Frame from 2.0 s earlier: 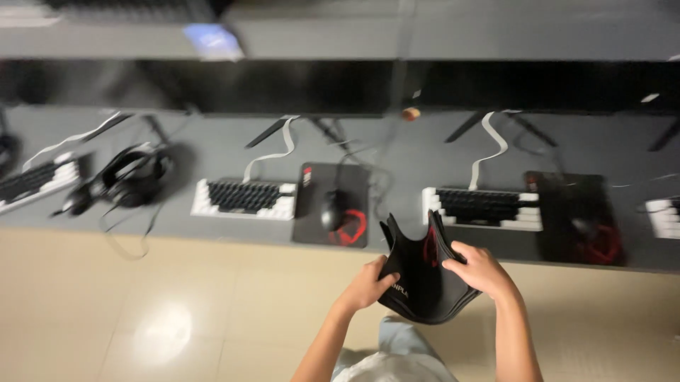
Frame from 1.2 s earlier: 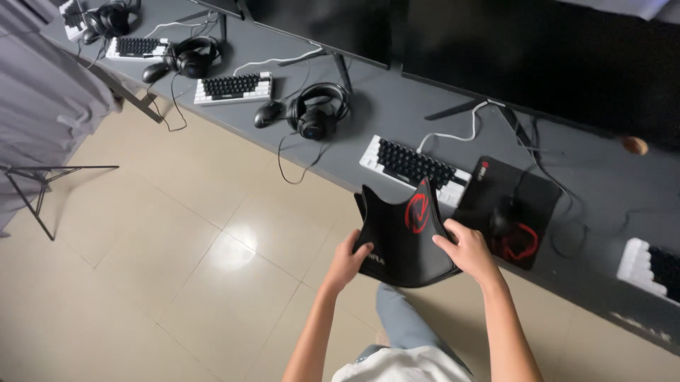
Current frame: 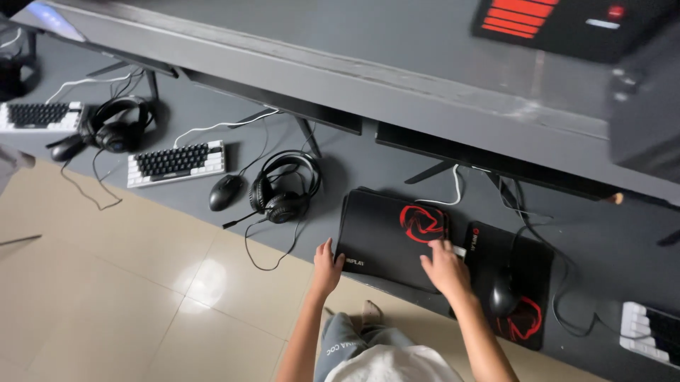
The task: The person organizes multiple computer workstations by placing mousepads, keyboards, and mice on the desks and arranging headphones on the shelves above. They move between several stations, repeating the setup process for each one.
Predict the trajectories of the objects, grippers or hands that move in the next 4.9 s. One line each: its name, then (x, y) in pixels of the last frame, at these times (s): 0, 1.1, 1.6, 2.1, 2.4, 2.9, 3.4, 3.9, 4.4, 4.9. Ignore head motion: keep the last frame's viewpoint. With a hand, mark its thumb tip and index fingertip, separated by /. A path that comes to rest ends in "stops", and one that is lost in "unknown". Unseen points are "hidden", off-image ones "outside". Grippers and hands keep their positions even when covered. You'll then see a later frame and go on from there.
stack of black mousepads: (393, 240) (368, 266) stops
black headphones: (285, 188) (287, 217) (202, 240) (178, 261) (189, 266) (151, 271) (84, 134) outside (176, 37) (176, 37)
left hand: (342, 256)/(329, 238) (295, 242)/(282, 220) (252, 264)/(238, 237) (231, 271)/(211, 233) (228, 278)/(215, 240) (187, 292)/(173, 235) (141, 222)/(108, 87) outside (168, 88)/(113, 28) (342, 259)/(345, 251)
right hand: (423, 257)/(432, 245) (295, 253)/(309, 224) (243, 271)/(262, 247) (225, 304)/(243, 258) (222, 303)/(246, 262) (214, 317)/(218, 290) (191, 226)/(176, 168) outside (254, 122)/(255, 53) (388, 254)/(395, 242)

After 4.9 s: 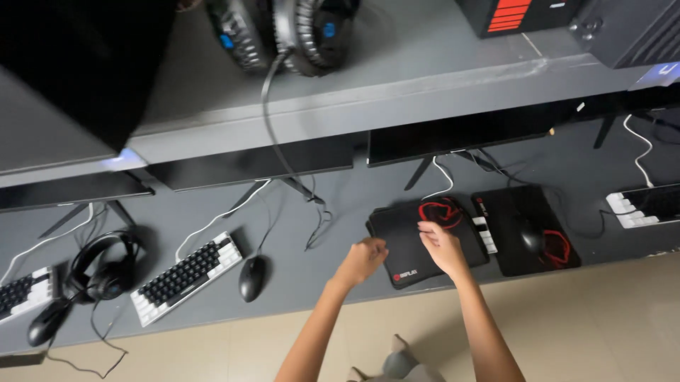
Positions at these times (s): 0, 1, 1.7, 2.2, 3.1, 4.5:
black mousepad with red logo: hidden (411, 243) (344, 254) (330, 240) (309, 243) (316, 237)
left hand: (387, 253)/(384, 247) (379, 270)/(365, 260) (309, 257)/(305, 255) (301, 259)/(291, 248) (284, 276)/(285, 265) (312, 292)/(313, 281)
right hand: (421, 235)/(421, 223) (442, 237)/(454, 240) (369, 254)/(366, 255) (347, 268)/(345, 265) (354, 270)/(360, 260) (362, 273)/(366, 267)

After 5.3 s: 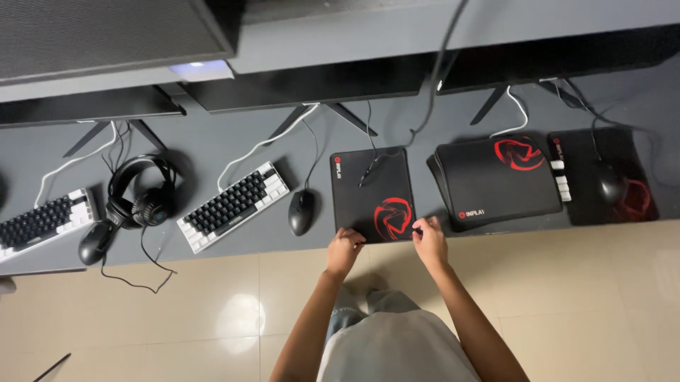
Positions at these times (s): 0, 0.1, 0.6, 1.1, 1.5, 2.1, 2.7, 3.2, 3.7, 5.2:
black mousepad with red logo: (373, 195) (368, 198) (350, 202) stops
black wired mouse: (302, 211) (302, 211) (288, 217) (340, 202) (356, 205) stops
black and white keyboard: (233, 207) (233, 207) (233, 207) (233, 207) (233, 207) (228, 214) (243, 207) (259, 211) (265, 213) (258, 216)
left hand: (362, 246)/(362, 242) (356, 247)/(357, 242) (298, 228)/(280, 217) (341, 215)/(337, 203) (360, 221)/(357, 214) (252, 231)/(240, 222) (227, 239)/(206, 236) (232, 234)/(212, 223) (241, 233)/(221, 221) (303, 237)/(302, 218)
right hand: (413, 231)/(414, 226) (407, 228)/(408, 221) (301, 226)/(310, 206) (343, 214)/(360, 192) (362, 218)/(372, 194) (289, 209)/(293, 190) (290, 200)/(298, 187) (309, 220)/(322, 209) (321, 225)/(329, 216) (351, 232)/(352, 221)

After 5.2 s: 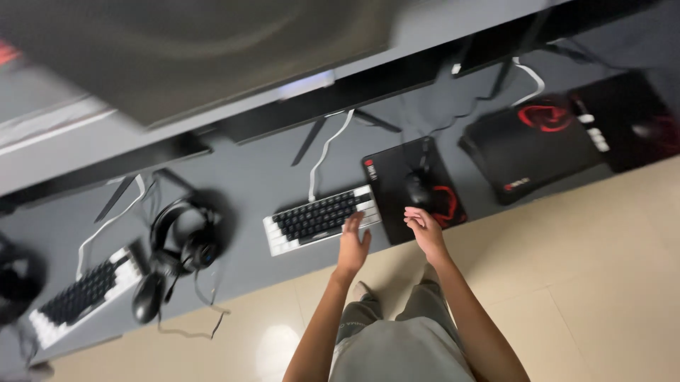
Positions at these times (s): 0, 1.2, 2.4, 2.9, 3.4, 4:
stack of black mousepads: (531, 146) (504, 158) (467, 189) (392, 221) (383, 189) (532, 140)
left hand: (365, 230)/(361, 212) (458, 185)/(441, 182) (470, 185)/(464, 173) (363, 242)/(354, 224) (348, 216)/(340, 208) (361, 217)/(355, 211)
right hand: (409, 219)/(407, 208) (526, 164)/(549, 150) (473, 215)/(463, 202) (418, 204)/(411, 192) (411, 171)/(415, 160) (408, 178)/(402, 159)

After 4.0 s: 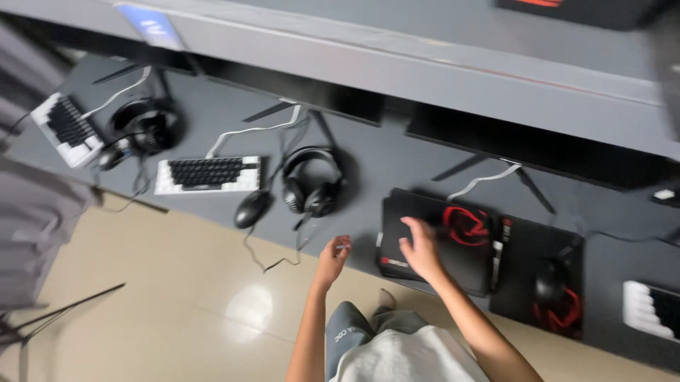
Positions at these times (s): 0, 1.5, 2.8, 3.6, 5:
black headphones: (311, 183) (393, 216) outside outside outside
left hand: (347, 246)/(347, 238) (390, 250)/(376, 217) (621, 176)/(630, 41) (583, 44)/outside (432, 274)/(425, 259)
right hand: (406, 238)/(410, 218) (400, 252)/(425, 226) outside (662, 54)/outside (524, 285)/(540, 285)

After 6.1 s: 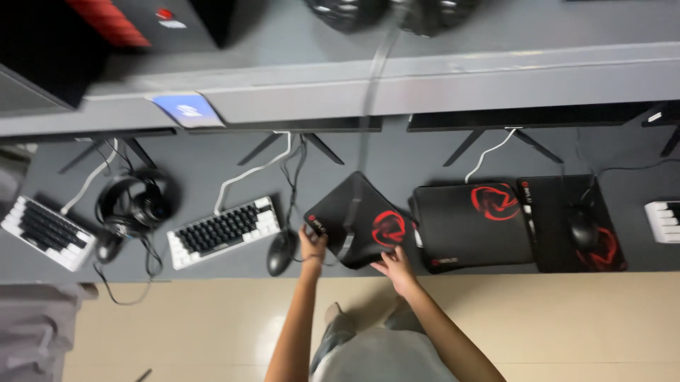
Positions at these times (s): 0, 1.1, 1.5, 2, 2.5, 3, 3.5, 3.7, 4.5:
black wired mouse: (282, 253) (282, 253) (282, 253) (282, 253) (282, 253) (282, 253) (282, 253) (291, 230) (356, 226)
left hand: (325, 234)/(305, 223) (335, 252)/(339, 242) (343, 263)/(344, 259) (342, 262)/(340, 260) (346, 267)/(344, 263) (347, 268)/(344, 264) (334, 255)/(332, 248) (311, 250)/(301, 221) (348, 242)/(342, 227)
right hand: (382, 253)/(384, 246) (397, 245)/(401, 239) (398, 251)/(406, 242) (398, 254)/(402, 248) (400, 256)/(403, 250) (401, 257)/(406, 251) (391, 257)/(396, 247) (358, 257)/(358, 249) (360, 238)/(379, 214)

